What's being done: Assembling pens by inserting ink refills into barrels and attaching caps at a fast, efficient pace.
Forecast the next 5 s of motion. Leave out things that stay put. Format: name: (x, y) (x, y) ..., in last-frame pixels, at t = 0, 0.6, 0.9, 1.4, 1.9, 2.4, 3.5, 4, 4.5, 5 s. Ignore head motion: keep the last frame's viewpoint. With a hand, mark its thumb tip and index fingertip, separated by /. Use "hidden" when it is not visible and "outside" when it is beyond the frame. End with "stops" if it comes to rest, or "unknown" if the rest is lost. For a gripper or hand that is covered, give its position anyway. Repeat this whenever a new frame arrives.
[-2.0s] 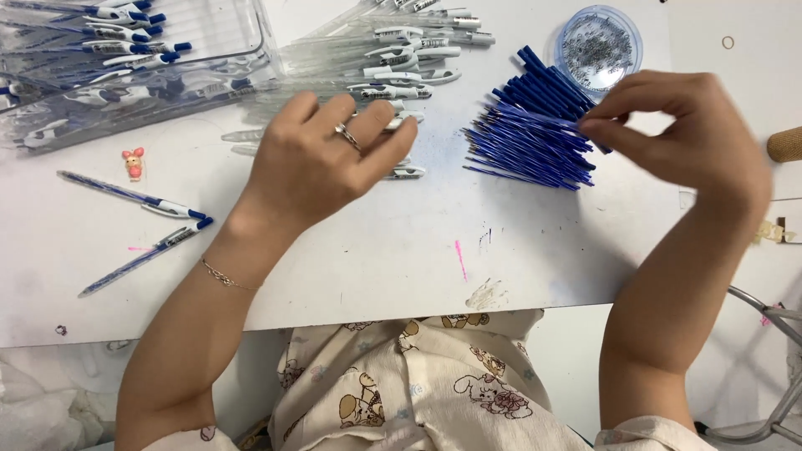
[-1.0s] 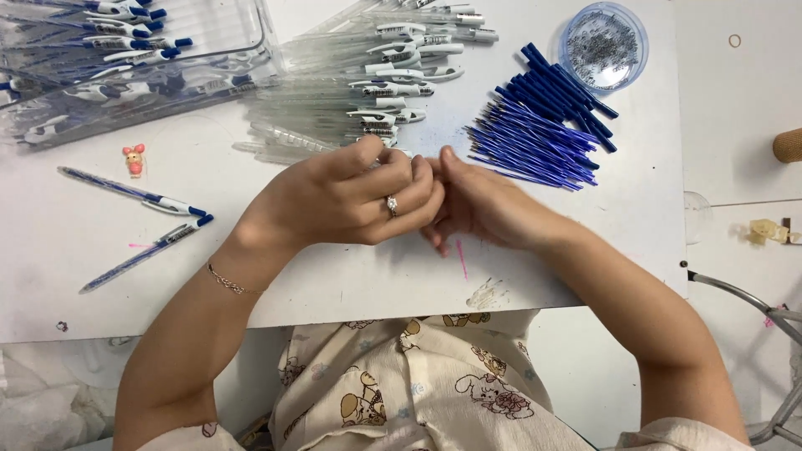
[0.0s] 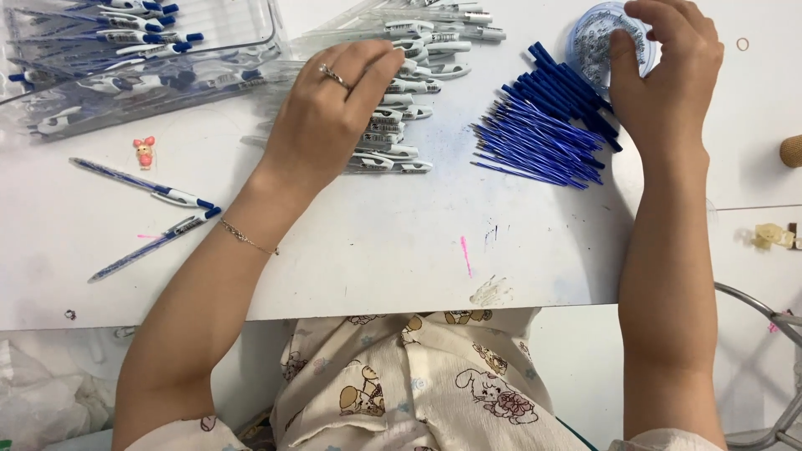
clear pen with white clip: (157, 244) (157, 244) (157, 244) (186, 232) (356, 167) (340, 154) (358, 170) (330, 147) (351, 170) (350, 146)
thin blue ink refill: hidden hidden hidden hidden hidden (419, 154) (444, 186) (538, 126) hidden hidden
dark blue pen cap: hidden hidden hidden hidden (476, 172) (550, 106) hidden hidden hidden hidden
left hand: (369, 68)/(396, 55) (363, 72)/(391, 37) (272, 79)/(293, 72) (244, 214)/(243, 213) (450, 147)/(446, 168) (398, 132)/(398, 166) (432, 157)/(430, 183) (411, 135)/(401, 160) (400, 160)/(432, 182) (432, 170)/(420, 184)
right hand: (620, 33)/(625, 11) (605, 47)/(611, 22) (606, 48)/(612, 21) (575, 65)/(572, 49) (478, 184)/(468, 178) (533, 119)/(532, 102) (461, 190)/(467, 188) (594, 133)/(600, 134) (516, 134)/(484, 147) (448, 180)/(411, 183)

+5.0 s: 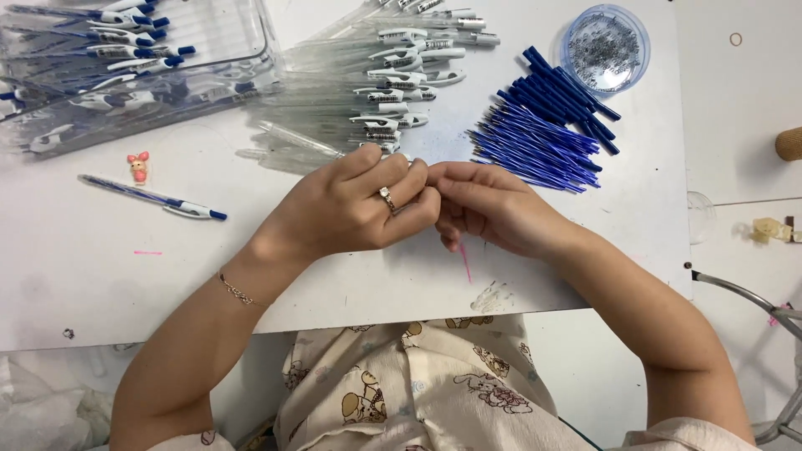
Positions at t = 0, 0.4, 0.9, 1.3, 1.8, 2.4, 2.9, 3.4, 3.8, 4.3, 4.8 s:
clear pen with white clip: (345, 155) (334, 112) hidden hidden hidden hidden hidden hidden hidden hidden hidden
clear pen with white clip: (153, 197) (153, 197) (153, 197) (153, 197) (187, 183) (342, 124) (352, 131) (353, 150) (332, 120) (338, 141) (356, 166)
thin blue ink refill: hidden hidden hidden hidden hidden (449, 112) (434, 131) (452, 158) (517, 104) (522, 116) hidden
dark blue pen cap: hidden hidden hidden hidden hidden (520, 106) (573, 81) hidden hidden hidden hidden
left hand: (428, 176)/(416, 190) (358, 102)/(378, 110) (369, 130)/(391, 134) (255, 127)/(312, 99) (222, 185)/(235, 173) (364, 112)/(420, 106) (370, 122)/(418, 127) (393, 140)/(441, 152) (372, 109)/(399, 121) (405, 129)/(388, 168) (426, 180)/(440, 186)
right hand: (444, 184)/(407, 188) (645, 19)/(644, 11) (625, 23)/(622, 17) (623, 25)/(622, 21) (533, 72)/(530, 78) (513, 106)/(512, 100) (581, 88)/(579, 82) (475, 168)/(470, 139) (555, 96)/(553, 107) (573, 120)/(572, 128) (458, 144)/(413, 170)

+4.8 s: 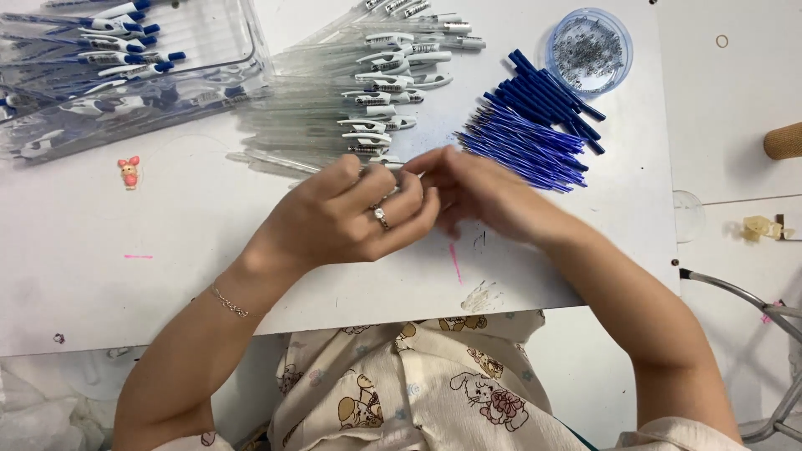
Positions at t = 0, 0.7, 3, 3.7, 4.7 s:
clear pen with white clip: (341, 173) (328, 83) hidden hidden hidden
bunch of assembled blue pens: (85, 53) (85, 53) hidden (160, 210) (154, 195)
left hand: (413, 186)/(428, 191) (321, 101)/(351, 84) unknown
right hand: (445, 149)/(403, 176) (634, 25)/(617, 7) (568, 81)/(568, 45) (557, 88)/(553, 52) (461, 138)/(466, 134)

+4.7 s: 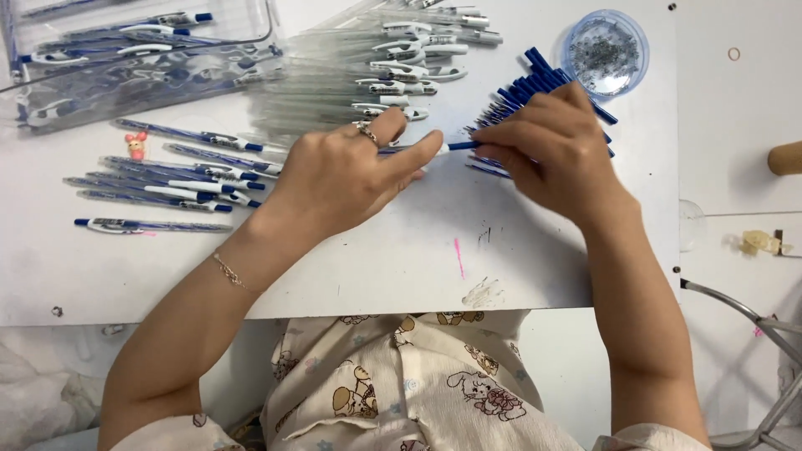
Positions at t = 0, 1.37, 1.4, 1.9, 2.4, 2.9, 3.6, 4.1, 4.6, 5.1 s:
clear pen with white clip: (370, 150) (329, 122) (330, 124) (331, 139) (300, 126) (312, 129) (345, 167) (344, 158) (320, 82) hidden
thin blue ink refill: hidden hidden hidden hidden (443, 149) (540, 127) hidden hidden hidden hidden
dark blue pen cap: (466, 145) (572, 80) (572, 81) hidden hidden hidden hidden hidden hidden hidden
left hand: (412, 160)/(427, 136) (385, 137)/(412, 146) (390, 140)/(410, 149) (390, 153)/(402, 175) (394, 122)/(396, 146) (365, 130)/(405, 166) (436, 180)/(398, 216) (427, 174)/(415, 161) (339, 91)/(364, 90) (284, 127)/(290, 120)
right hand: (478, 141)/(483, 138) (593, 82)/(593, 87) (594, 86)/(592, 88) (515, 122)/(512, 112) (488, 159)/(492, 163) (602, 146)/(623, 167) (433, 159)/(402, 209) (430, 183)/(417, 199) (628, 38)/(622, 30) (605, 55)/(606, 44)

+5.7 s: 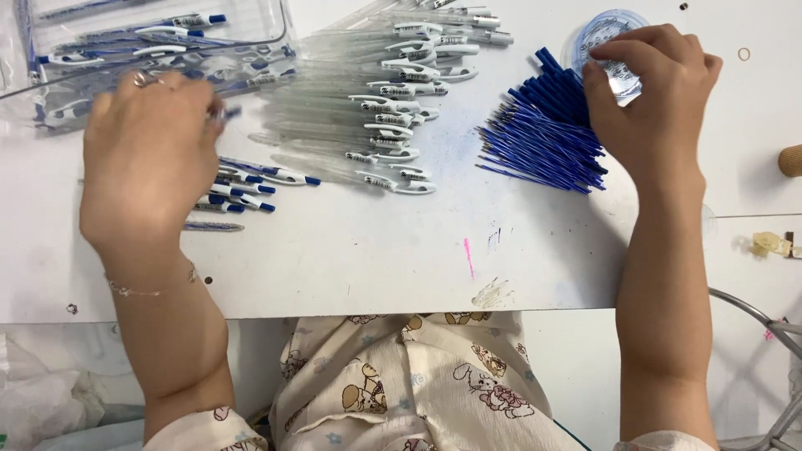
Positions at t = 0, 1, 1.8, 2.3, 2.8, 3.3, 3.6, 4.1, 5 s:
clear pen with white clip: (175, 110) (335, 128) (337, 146) (356, 165) (338, 154) (369, 185) (341, 156) (336, 102) hidden
thin blue ink refill: hidden (417, 122) (421, 139) (448, 166) (544, 124) hidden hidden hidden hidden
dark blue pen cap: hidden (584, 82) (597, 95) hidden hidden hidden hidden hidden hidden
left hand: (213, 123)/(217, 116) (349, 127)/(416, 120) (362, 137)/(424, 137) (396, 151)/(439, 161) (413, 143)/(418, 163) (439, 190)/(435, 216) (410, 169)/(421, 174) (327, 101)/(367, 109) (230, 183)/(235, 179)
right hand: (589, 66)/(590, 57) (599, 85)/(592, 96) (614, 96)/(615, 96) (482, 167)/(485, 167) (606, 129)/(605, 129) (453, 163)/(415, 212) (474, 157)/(453, 151) (635, 37)/(641, 4) (612, 51)/(617, 28)

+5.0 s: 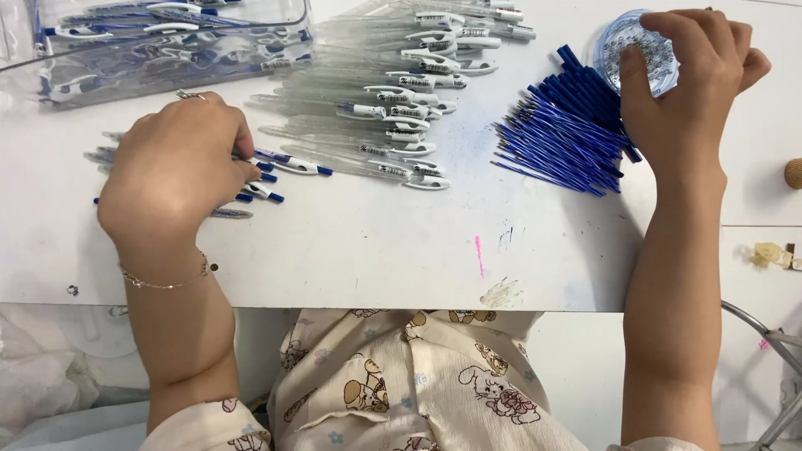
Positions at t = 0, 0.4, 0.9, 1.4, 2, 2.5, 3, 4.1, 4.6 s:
clear pen with white clip: (263, 157) (263, 182) (293, 211) (296, 216) (386, 190) (345, 138) (357, 161) (286, 122) (343, 140)
thin blue ink refill: hidden hidden hidden hidden hidden hidden hidden (513, 111) (556, 134)
dark blue pen cap: hidden hidden hidden hidden (475, 184) (604, 83) hidden hidden hidden
left hand: (236, 169)/(240, 166) (227, 178)/(250, 179) (266, 197)/(265, 191) (320, 232)/(317, 231) (422, 185)/(457, 177) (420, 148)/(406, 155) (427, 151)/(420, 171) (365, 87)/(392, 113) (387, 127)/(368, 179)
right hand: (631, 51)/(638, 27) (632, 54)/(635, 32) (580, 68)/(577, 65) (509, 114)/(507, 117) (466, 189)/(468, 187) (620, 84)/(620, 82) (519, 135)/(524, 120) (561, 135)/(566, 146) (618, 150)/(616, 150)

